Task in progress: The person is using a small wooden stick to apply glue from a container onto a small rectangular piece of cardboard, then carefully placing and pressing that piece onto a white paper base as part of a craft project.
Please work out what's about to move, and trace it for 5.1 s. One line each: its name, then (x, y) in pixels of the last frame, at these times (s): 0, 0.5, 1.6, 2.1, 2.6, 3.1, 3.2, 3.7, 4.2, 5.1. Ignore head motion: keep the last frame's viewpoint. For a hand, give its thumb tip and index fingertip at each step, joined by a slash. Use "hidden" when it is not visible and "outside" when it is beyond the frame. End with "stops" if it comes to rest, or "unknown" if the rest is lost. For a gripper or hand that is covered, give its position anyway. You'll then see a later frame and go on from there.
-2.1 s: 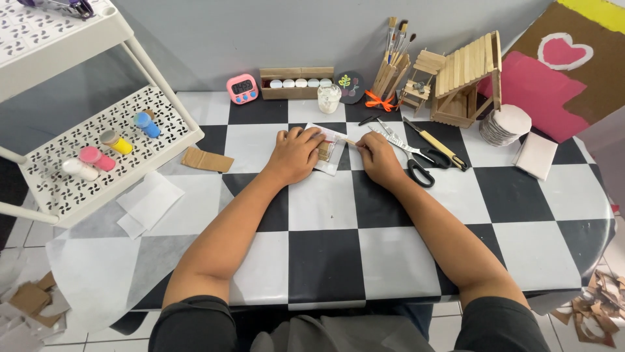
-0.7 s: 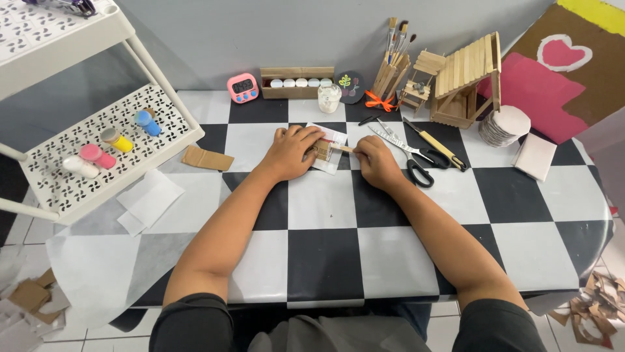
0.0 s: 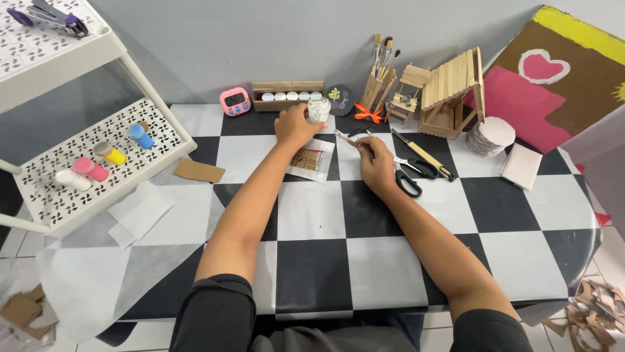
small wooden glue stick: (349, 140) (348, 136) (356, 132) (355, 127) (346, 137) (360, 126) (360, 126) (348, 144) (340, 150) (331, 168)
small white glue jar: (318, 110) (323, 124) (332, 128) (330, 125) (334, 131) (322, 120) (314, 116) stops
left hand: (324, 124)/(308, 110) (315, 134)/(317, 116) (321, 138)/(324, 119) (321, 137)/(321, 117) (322, 139)/(328, 119) (319, 134)/(312, 116) (311, 130)/(304, 113) (289, 110)/(292, 98) (305, 167)/(305, 149) (305, 171)/(306, 152)
right hand: (362, 148)/(357, 142) (365, 137)/(353, 135) (369, 135)/(362, 129) (373, 132)/(366, 125) (355, 142)/(344, 136) (377, 132)/(372, 123) (376, 133)/(371, 123) (365, 144)/(357, 140) (357, 153)/(349, 150) (346, 166)/(342, 163)

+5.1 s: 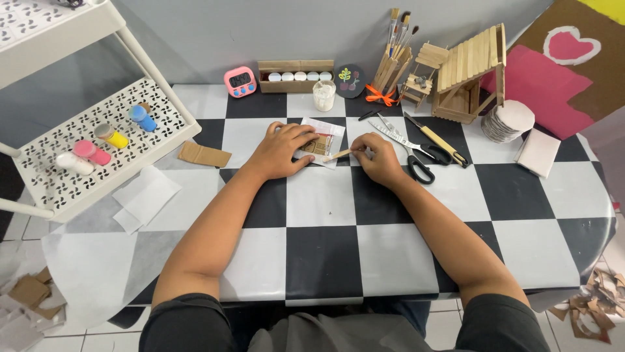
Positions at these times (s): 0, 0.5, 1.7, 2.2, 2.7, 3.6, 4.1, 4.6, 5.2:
small wooden glue stick: (341, 154) (344, 146) (349, 137) (345, 141) (339, 158) (340, 157) (343, 145) (343, 151) (346, 143)

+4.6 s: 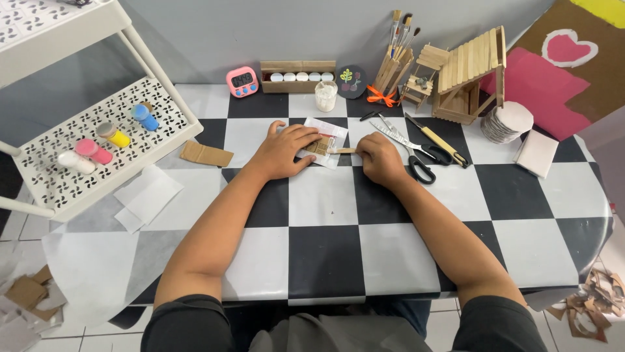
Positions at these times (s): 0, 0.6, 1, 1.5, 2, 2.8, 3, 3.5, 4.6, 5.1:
small wooden glue stick: (345, 151) (348, 143) (348, 143) (350, 141) (349, 149) (346, 143) (342, 152) (340, 156) (351, 84) (334, 90)
left hand: (316, 156)/(321, 138) (315, 157)/(321, 137) (316, 156)/(320, 137) (317, 156)/(319, 136) (318, 156)/(318, 137) (315, 156)/(320, 138) (315, 156)/(321, 137) (315, 156)/(321, 137) (308, 153)/(320, 140) (308, 143)/(311, 141)
right hand: (362, 150)/(359, 155) (364, 148)/(360, 149) (363, 149)/(360, 147) (367, 146)/(364, 143) (360, 153)/(358, 152) (362, 150)/(360, 146) (358, 156)/(356, 156) (357, 157)/(355, 161) (370, 76)/(369, 80) (344, 91)/(334, 85)

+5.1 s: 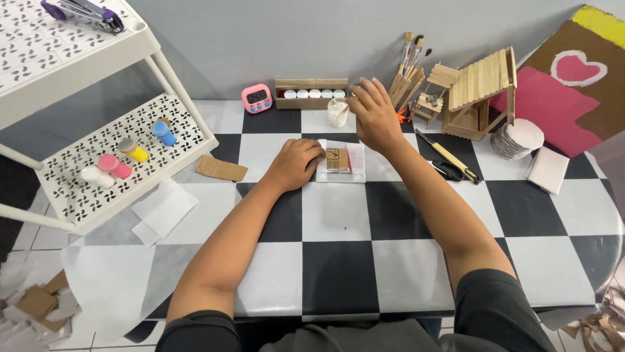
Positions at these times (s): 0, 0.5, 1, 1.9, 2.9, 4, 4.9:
left hand: (321, 158)/(324, 156) (320, 159)/(324, 154) (320, 162)/(324, 155) (325, 165)/(320, 162) (324, 163)/(320, 163) (335, 175)/(348, 171) (337, 174)/(354, 170)
right hand: (358, 108)/(348, 103) (351, 185)/(354, 169) (352, 171)/(352, 167) (354, 165)/(357, 166) (354, 163)/(356, 164) (357, 160)/(356, 162) (358, 167)/(354, 157)

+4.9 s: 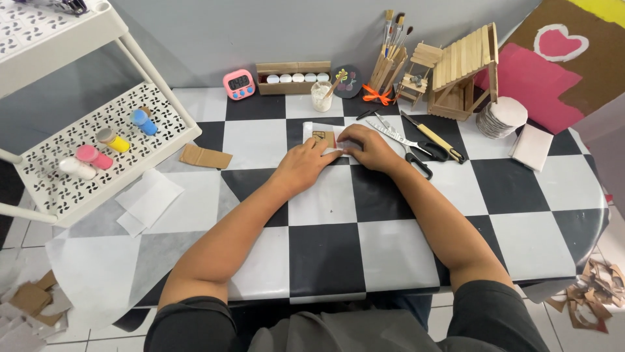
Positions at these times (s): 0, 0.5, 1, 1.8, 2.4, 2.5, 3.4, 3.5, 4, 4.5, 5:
small thin black tool: (364, 114) (364, 114) (364, 114) (364, 114) (364, 114) (364, 114) (366, 115) (366, 114) (344, 153) stops
left hand: (321, 157)/(338, 153) (308, 157)/(322, 156) (305, 155)/(315, 155) (299, 149)/(313, 151) (300, 151)/(318, 152) (300, 150)/(318, 152) (322, 168)/(330, 159) (319, 166)/(330, 159) (322, 160)/(328, 153) stops
right hand: (343, 151)/(339, 141) (344, 146)/(344, 146) (359, 145)/(347, 151) (353, 146)/(345, 152) (352, 150)/(339, 149) (351, 150)/(338, 150) (373, 121)/(371, 110) (371, 124)/(369, 116) (348, 149)/(346, 148) stops

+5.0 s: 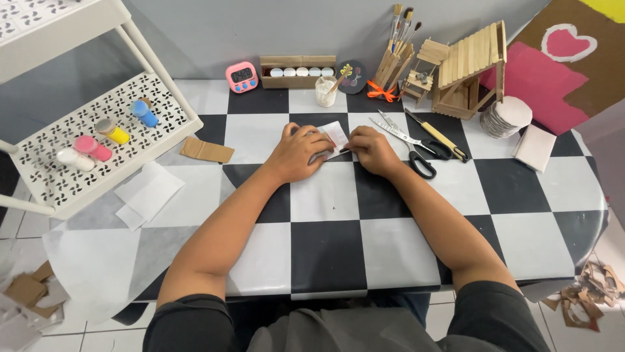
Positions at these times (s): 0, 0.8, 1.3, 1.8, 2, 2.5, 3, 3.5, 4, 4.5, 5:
small thin black tool: (345, 150) (335, 153) (332, 151) (328, 151) (328, 148) (330, 145) (326, 155) (329, 150) (322, 152) (337, 149) (333, 147)
left hand: (326, 157)/(330, 150) (318, 155)/(328, 141) (320, 155)/(330, 142) (320, 149)/(331, 139) (318, 147)/(332, 138) (316, 152)/(318, 142) (317, 150)/(321, 143) (312, 144)/(323, 143) (309, 143)/(322, 144) (323, 156)/(322, 145) (326, 158)/(322, 143)
right hand: (349, 145)/(347, 149) (343, 146)/(340, 154) (339, 146)/(336, 152) (338, 146)/(333, 154) (340, 145)/(334, 151) (343, 142)/(336, 146) (336, 149)/(331, 157) (337, 146)/(333, 151) (334, 150)/(328, 156) (344, 145)/(341, 151) (343, 142)/(340, 150)

